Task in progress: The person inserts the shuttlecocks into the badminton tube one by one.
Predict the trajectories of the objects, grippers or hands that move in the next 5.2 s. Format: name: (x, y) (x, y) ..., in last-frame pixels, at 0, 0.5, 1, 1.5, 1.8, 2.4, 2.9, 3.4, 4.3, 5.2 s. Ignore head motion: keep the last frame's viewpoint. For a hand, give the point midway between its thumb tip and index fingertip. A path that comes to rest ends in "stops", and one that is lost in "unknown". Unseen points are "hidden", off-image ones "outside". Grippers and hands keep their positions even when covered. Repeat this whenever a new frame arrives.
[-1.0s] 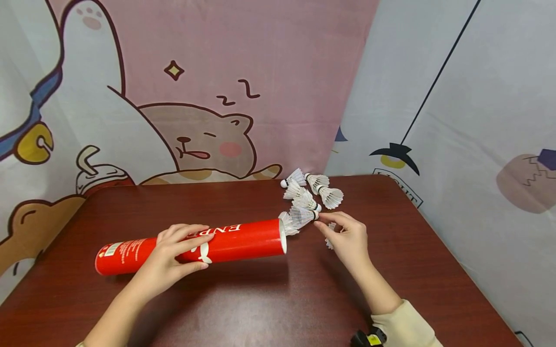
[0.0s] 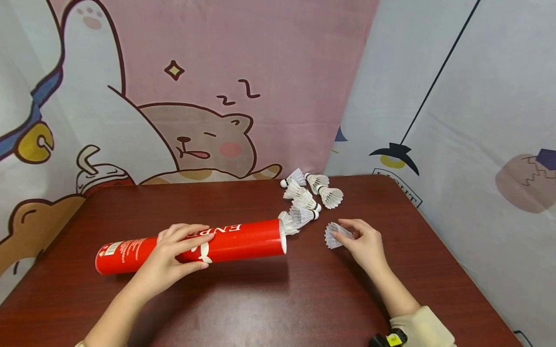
white plastic shuttlecock: (335, 235) (336, 237) (332, 238) (328, 238) (327, 236) (326, 234) (318, 234) (303, 237) (288, 238) hidden
right hand: (343, 228) (343, 230) (344, 232) (344, 229) (346, 229) (346, 224) (339, 223) (321, 224) (292, 227) (285, 238)

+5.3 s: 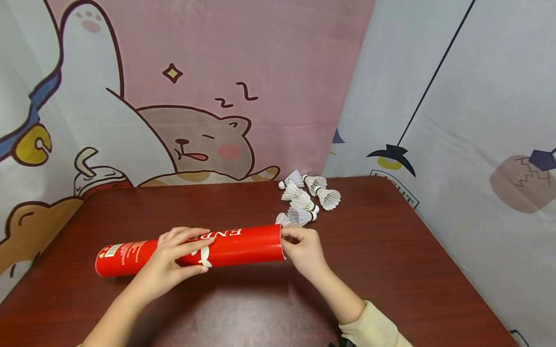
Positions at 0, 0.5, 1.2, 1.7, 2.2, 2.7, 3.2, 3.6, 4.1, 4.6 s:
white feather shuttlecock: (328, 198) (328, 198) (328, 198) (328, 198) (328, 198) (326, 199) (327, 206) (328, 205) (317, 214) (299, 232)
right hand: (283, 239) (286, 234) (324, 212) (345, 204) (348, 197) (344, 198) (347, 201) (348, 202) (341, 207) (319, 220)

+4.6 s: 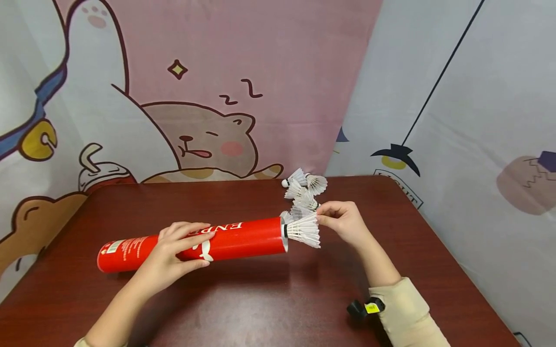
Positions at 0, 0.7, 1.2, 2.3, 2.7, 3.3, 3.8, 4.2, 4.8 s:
white feather shuttlecock: (303, 230) (291, 236) (287, 239) hidden hidden hidden hidden hidden hidden
right hand: (323, 219) (303, 224) (294, 230) (291, 229) (306, 213) (334, 201) (339, 194) (337, 187) (333, 183)

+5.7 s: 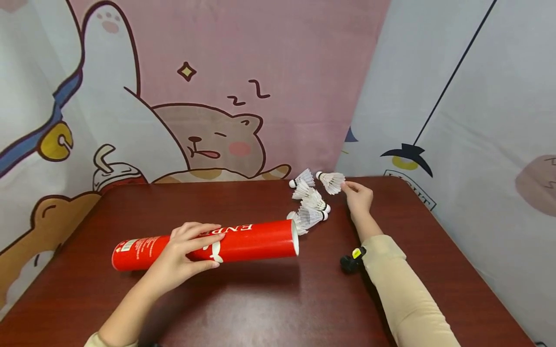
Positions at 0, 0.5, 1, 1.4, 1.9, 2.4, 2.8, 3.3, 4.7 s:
white feather shuttlecock: (331, 181) (338, 192) (328, 209) (317, 225) (305, 231) (299, 235) (297, 238) hidden hidden
right hand: (349, 182) (356, 190) (347, 203) (335, 214) (322, 222) (309, 228) (303, 231) (298, 232) (320, 217)

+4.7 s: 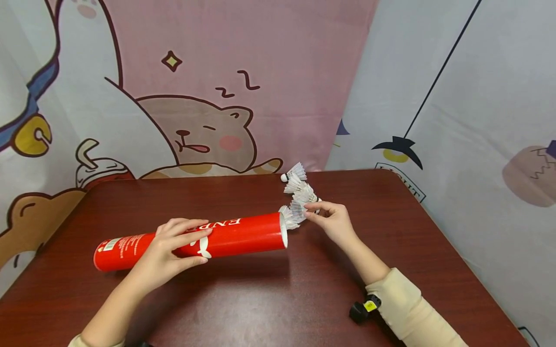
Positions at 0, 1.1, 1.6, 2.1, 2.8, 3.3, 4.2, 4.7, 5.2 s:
white feather shuttlecock: (288, 218) (289, 219) (290, 219) (292, 219) (297, 213) (303, 207) (286, 224) (284, 225) (281, 220)
right hand: (312, 212) (303, 228) (305, 228) (307, 225) (318, 216) (327, 212) (301, 236) (294, 239) (289, 237)

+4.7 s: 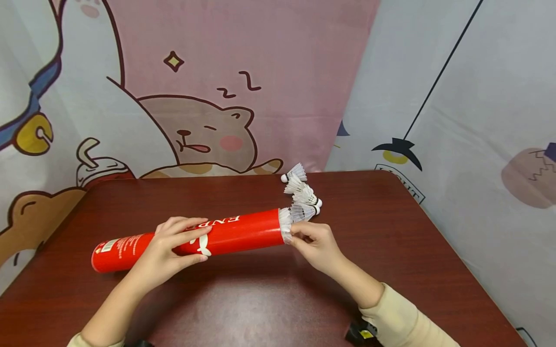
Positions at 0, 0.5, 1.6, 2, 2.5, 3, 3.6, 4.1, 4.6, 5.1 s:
white plastic shuttlecock: (302, 212) (302, 212) (302, 212) (302, 212) (297, 214) (297, 214) (298, 219) (300, 211) (301, 214) (293, 223)
right hand: (294, 239) (289, 237) (305, 210) (311, 206) (307, 212) (313, 214) (316, 210) (320, 203) (324, 204) (313, 211)

